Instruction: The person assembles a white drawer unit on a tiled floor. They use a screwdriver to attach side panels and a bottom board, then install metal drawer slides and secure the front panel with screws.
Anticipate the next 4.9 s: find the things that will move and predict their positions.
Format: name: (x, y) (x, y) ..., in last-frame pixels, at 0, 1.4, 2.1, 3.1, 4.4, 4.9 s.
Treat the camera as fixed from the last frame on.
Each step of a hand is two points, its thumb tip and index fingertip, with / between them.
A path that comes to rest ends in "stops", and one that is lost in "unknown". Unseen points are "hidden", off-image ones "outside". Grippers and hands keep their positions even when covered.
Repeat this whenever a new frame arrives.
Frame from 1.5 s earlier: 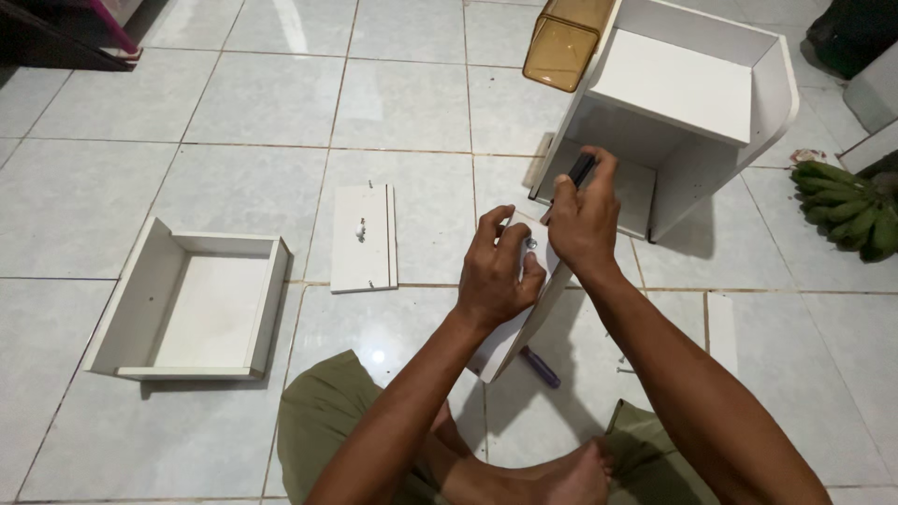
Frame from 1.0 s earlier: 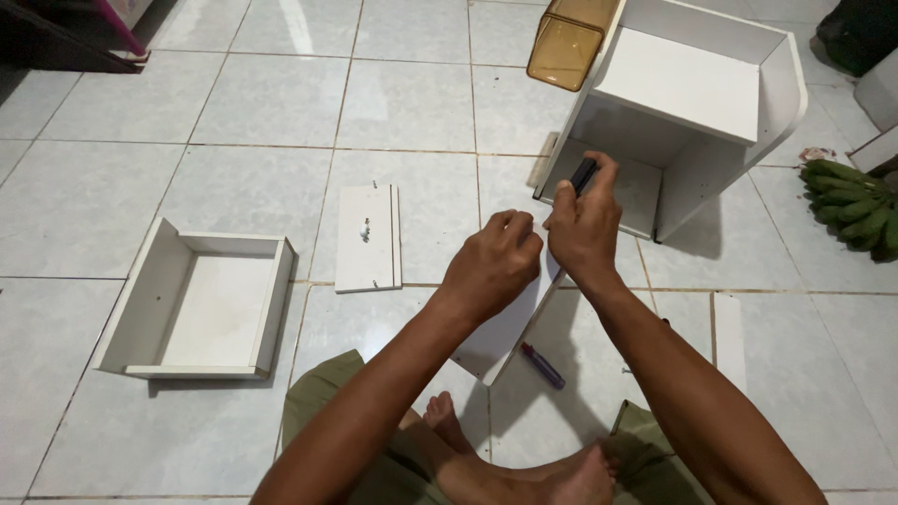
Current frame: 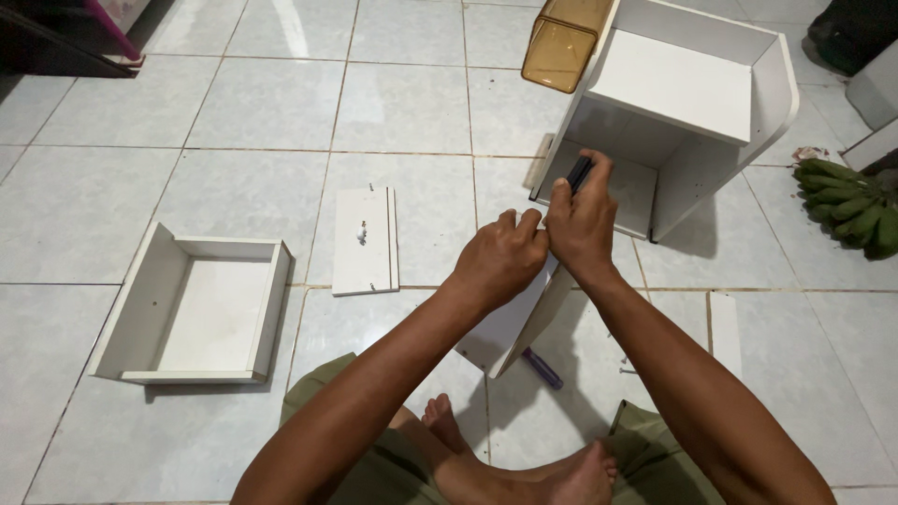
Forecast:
white three-sided drawer with brown underside: (522, 309) (519, 295) (510, 298) (505, 308) (569, 250) (624, 198)
black-handled screwdriver: (574, 180) (575, 181) (567, 189) (563, 204) hidden (576, 378)
left hand: (526, 245)/(523, 248) (525, 259)/(498, 240) (520, 261)/(509, 262) (516, 279)/(523, 254) (426, 221)/(463, 224) (438, 212)/(477, 191)
right hand: (565, 178)/(584, 153) (566, 182)/(585, 157) (563, 181)/(561, 175) (556, 194)/(565, 183) (521, 357)/(522, 334) (647, 274)/(652, 233)

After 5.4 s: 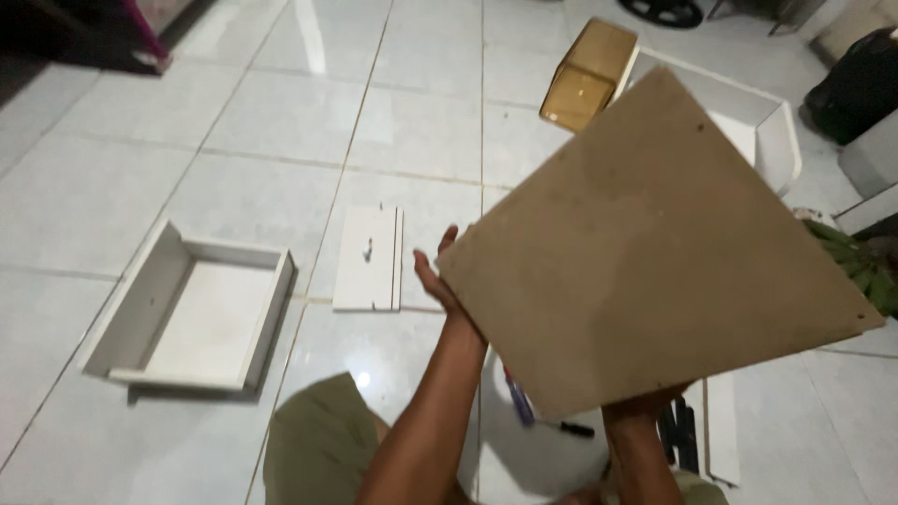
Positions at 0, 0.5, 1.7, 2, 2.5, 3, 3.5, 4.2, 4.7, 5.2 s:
white three-sided drawer with brown underside: (652, 252) (685, 248) (524, 248) (468, 224) (460, 225) (452, 220) (444, 226) stops
purple and red screwdriver: (518, 397) (518, 397) (518, 397) (518, 397) (518, 397) (518, 397) (518, 397) (518, 397) (518, 397) (492, 362)
flat white grooved panel: (369, 258) (369, 258) (369, 258) (369, 258) (375, 248) (371, 231) (369, 225) (366, 235) stops
left hand: (416, 250)/(455, 228) (424, 288)/(426, 283) (361, 274)/(333, 273) (376, 297)/(337, 261) (375, 285)/(340, 256) (363, 271)/(338, 253) (353, 269)/(338, 250) (366, 222)/(360, 219) (398, 323)/(388, 313) (402, 379)/(396, 374)
right hand: (682, 331)/(678, 287) (745, 328)/(724, 279) (531, 253)/(528, 240) (453, 224)/(460, 213) (417, 228)/(423, 221) (407, 224)/(413, 216) (395, 216)/(411, 204) (421, 355)/(429, 347) (419, 350)/(427, 344) (477, 387)/(482, 368)

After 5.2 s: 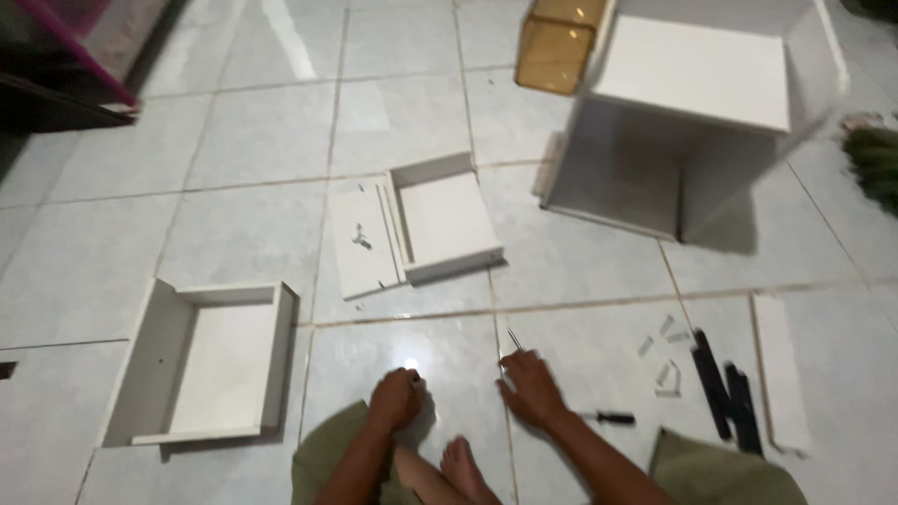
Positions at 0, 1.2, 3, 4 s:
purple and red screwdriver: (518, 345) (573, 405) (590, 359) (485, 373)
left hand: (422, 387)/(416, 382) (413, 402)/(409, 402) unknown
right hand: (500, 388)/(502, 366) (612, 422)/(610, 412) (605, 400)/(620, 394) (502, 392)/(505, 376)

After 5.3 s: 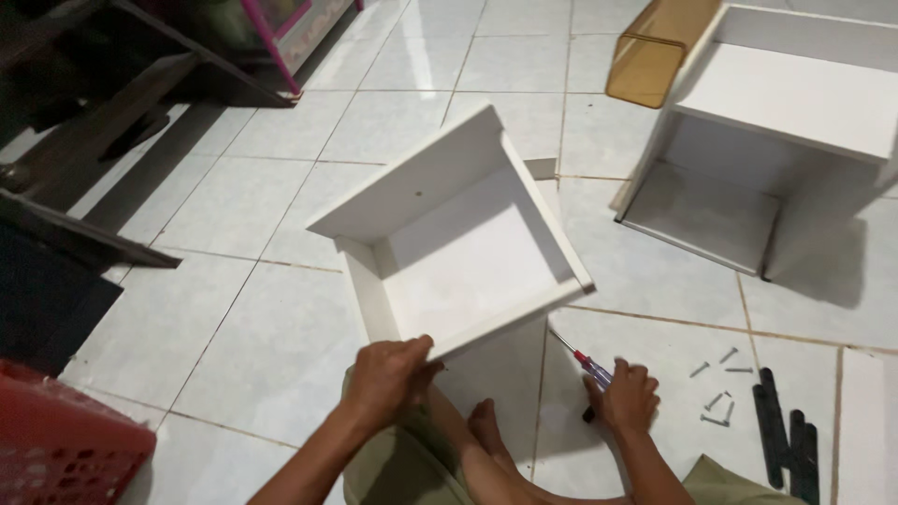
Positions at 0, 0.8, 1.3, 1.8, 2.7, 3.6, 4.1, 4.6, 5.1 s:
white drawer with front panel: (449, 245) (544, 328) (524, 354) (470, 350) (474, 336) (497, 337) (502, 338) (500, 329) (507, 340)
black-handled screwdriver: (589, 412) (589, 412) (589, 412) (589, 412) (663, 393) (689, 361) (477, 309) (660, 256) (505, 315)
purple and red screwdriver: (588, 363) (566, 361) (543, 358) stops
left hand: (436, 367)/(421, 363) (543, 405)/(513, 357) (449, 321)/(454, 298) (407, 322)/(431, 308) (417, 324)/(444, 317) (437, 332)/(462, 333) (429, 326)/(452, 324) (427, 321)/(452, 318) (431, 320)/(454, 310)
right hand: (583, 380)/(610, 363) (607, 342)/(614, 319) (591, 347)/(593, 326) (598, 328)/(589, 320) (648, 391)/(660, 387) (644, 345)/(662, 345) (452, 322)/(471, 292) (607, 250)/(605, 267) (489, 309)/(488, 297)

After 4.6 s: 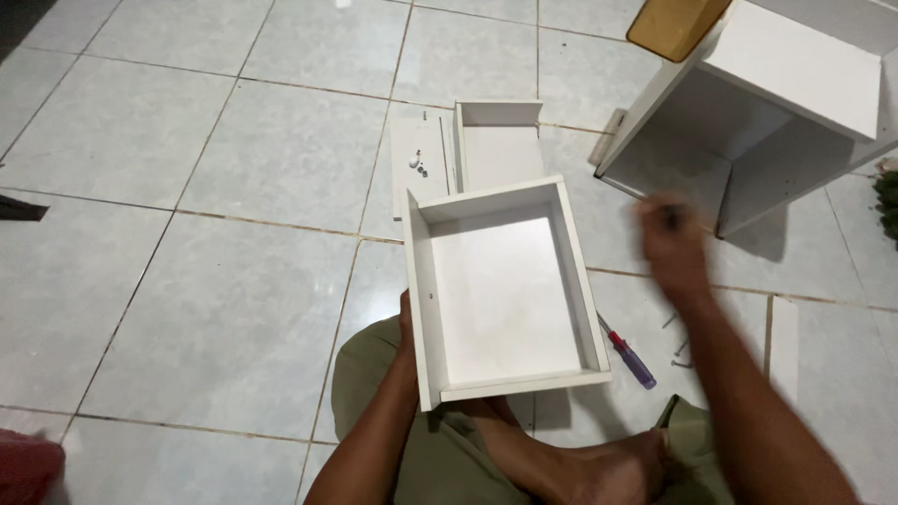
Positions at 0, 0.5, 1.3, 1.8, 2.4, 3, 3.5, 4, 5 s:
white drawer with front panel: (502, 295) (511, 307) (502, 301) (537, 300) (559, 328) (562, 326) (563, 327) (576, 321) (843, 366)
black-handled screwdriver: (672, 219) (508, 281) (791, 227) outside (566, 318) (541, 307) (541, 307) (555, 308) outside
left hand: (421, 290)/(447, 284) (428, 289)/(450, 276) (422, 290)/(450, 285) (463, 274)/(486, 277) (486, 294)/(503, 293) (483, 297)/(500, 303) (485, 295)/(502, 302) (496, 281)/(516, 273) (654, 287)/(682, 323)
right hand: (636, 215)/(631, 233) (505, 278)/(502, 264) (758, 215)/(758, 236) (894, 367)/(892, 378) (563, 328)/(555, 319) (543, 315)/(539, 313) (546, 315)/(540, 313) (560, 312)/(551, 307) outside

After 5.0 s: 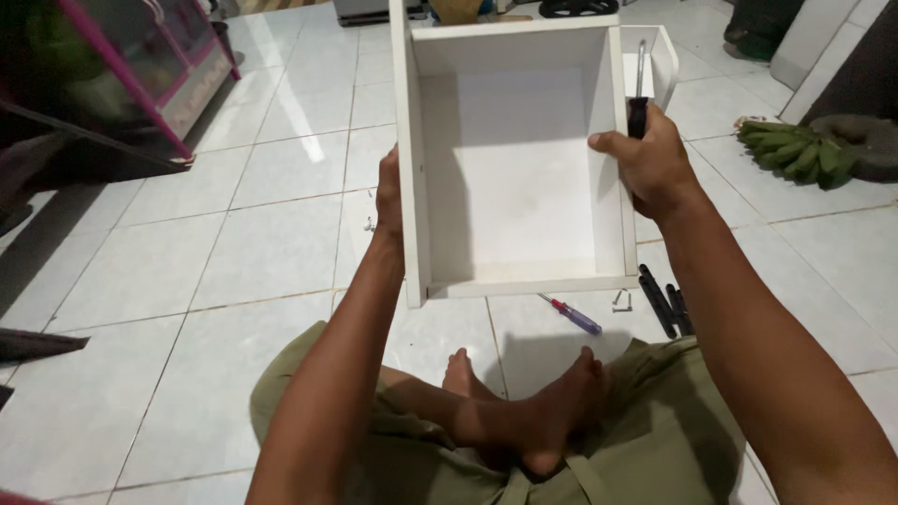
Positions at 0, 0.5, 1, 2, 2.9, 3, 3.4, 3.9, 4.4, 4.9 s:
white drawer with front panel: (514, 161) (519, 140) (549, 118) (490, 195) (522, 212) (522, 212) (524, 213) (525, 213) (523, 208) (521, 216)
black-handled screwdriver: (638, 101) (682, 52) (723, 42) (551, 148) (492, 195) stops
left hand: (405, 147)/(430, 164) (379, 101)/(417, 114) (430, 96)/(456, 107) (444, 202)/(457, 205) (471, 210)/(482, 211) (470, 211)/(482, 212) (470, 214)/(481, 214) (468, 215)/(479, 214) (461, 209)/(479, 207) (460, 209)/(477, 210)
right hand: (593, 135)/(605, 123) (628, 97)/(632, 82) (662, 76)/(665, 76) (527, 154)/(544, 153) (492, 197)/(496, 201) stops

